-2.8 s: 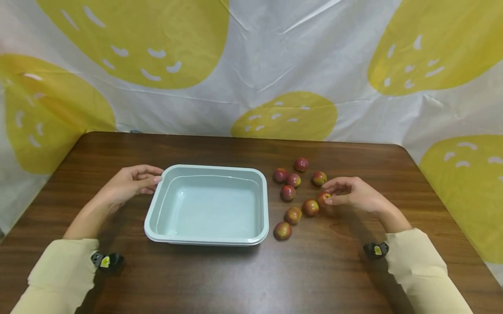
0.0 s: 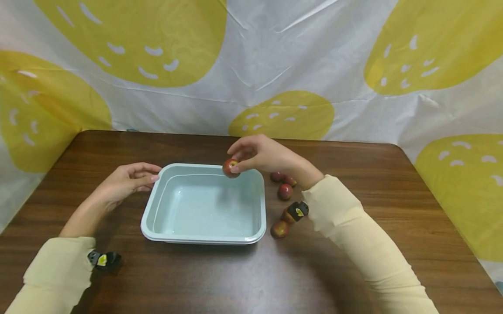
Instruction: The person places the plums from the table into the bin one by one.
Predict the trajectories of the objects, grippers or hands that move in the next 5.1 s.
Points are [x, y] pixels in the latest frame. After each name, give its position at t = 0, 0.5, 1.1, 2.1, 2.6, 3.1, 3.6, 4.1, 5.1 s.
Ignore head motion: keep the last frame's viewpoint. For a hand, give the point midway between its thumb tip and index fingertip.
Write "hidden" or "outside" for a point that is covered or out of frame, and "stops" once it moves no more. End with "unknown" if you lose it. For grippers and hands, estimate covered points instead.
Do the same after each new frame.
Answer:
red-yellow plum: [231, 168] [204, 221] stops
right hand: [236, 161] [239, 157] [257, 151] [294, 155] [303, 163] [309, 179] [311, 190] [310, 193] [310, 195]

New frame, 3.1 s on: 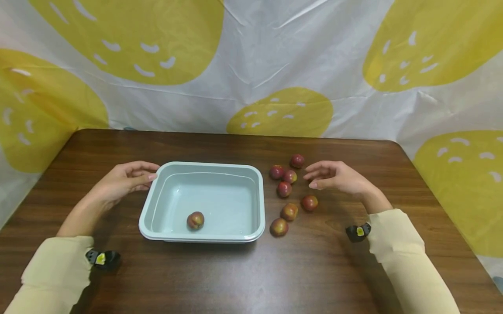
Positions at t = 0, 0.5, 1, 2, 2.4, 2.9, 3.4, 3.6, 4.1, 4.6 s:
red-yellow plum: [310, 203] [310, 203] [309, 202] [310, 201] [312, 199] [313, 185] [306, 174] [301, 170] [291, 163] [281, 157]
right hand: [308, 177] [309, 188] [309, 191] [309, 193] [311, 189] [311, 177] [304, 167] [300, 165] [291, 157] [280, 151]

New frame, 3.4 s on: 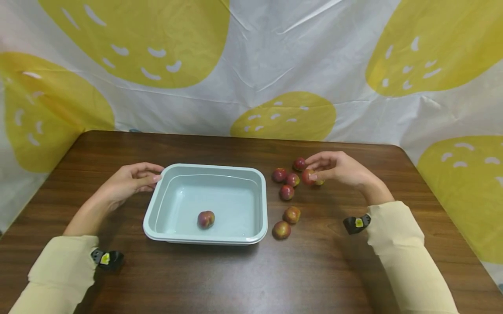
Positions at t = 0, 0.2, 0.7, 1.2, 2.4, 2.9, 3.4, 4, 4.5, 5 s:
red-yellow plum: [309, 177] [303, 173] [294, 166] [284, 160] [242, 173] [238, 178] [233, 195] stops
right hand: [307, 170] [302, 167] [294, 160] [283, 154] [245, 166] [241, 169] [243, 166] [259, 161] [275, 158] [297, 155]

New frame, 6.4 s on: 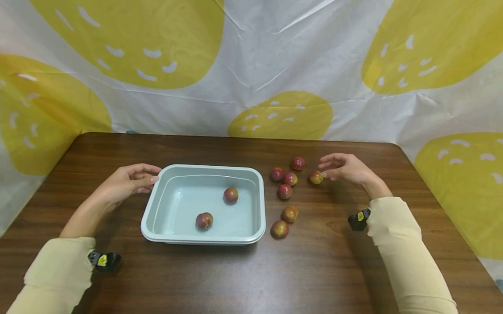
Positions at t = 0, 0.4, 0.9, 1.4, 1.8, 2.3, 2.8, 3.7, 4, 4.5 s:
red-green plum: [315, 177] [315, 177] [315, 177] [315, 177] [316, 176] [322, 171] [322, 161] [311, 146] [303, 139] [281, 142]
right hand: [321, 166] [318, 169] [317, 170] [317, 171] [318, 170] [323, 164] [322, 155] [312, 140] [304, 134] [284, 136]

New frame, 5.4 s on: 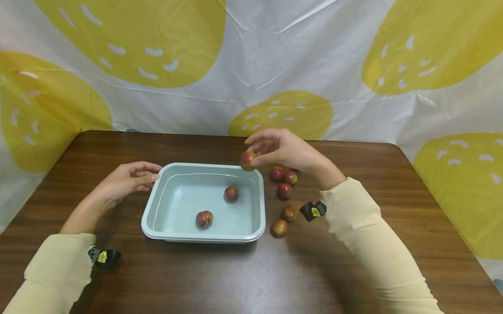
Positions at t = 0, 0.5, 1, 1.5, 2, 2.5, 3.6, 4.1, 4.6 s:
red-green plum: [248, 160] [237, 171] [242, 192] stops
right hand: [252, 154] [242, 164] [247, 161] [262, 157] [280, 156] [290, 166] [295, 196] [292, 202] [292, 203]

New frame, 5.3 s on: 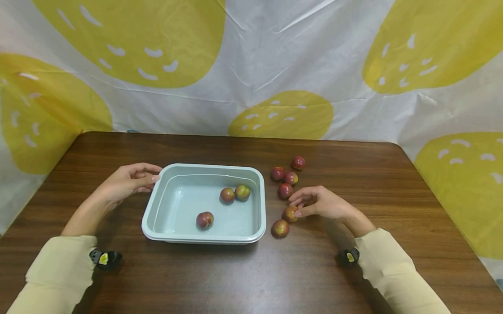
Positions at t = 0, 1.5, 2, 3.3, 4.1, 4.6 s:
orange-red plum: [292, 214] [290, 176] [282, 166] [254, 165] [235, 176] [225, 211]
right hand: [293, 205] [291, 170] [285, 160] [259, 159] [241, 169] [246, 167]

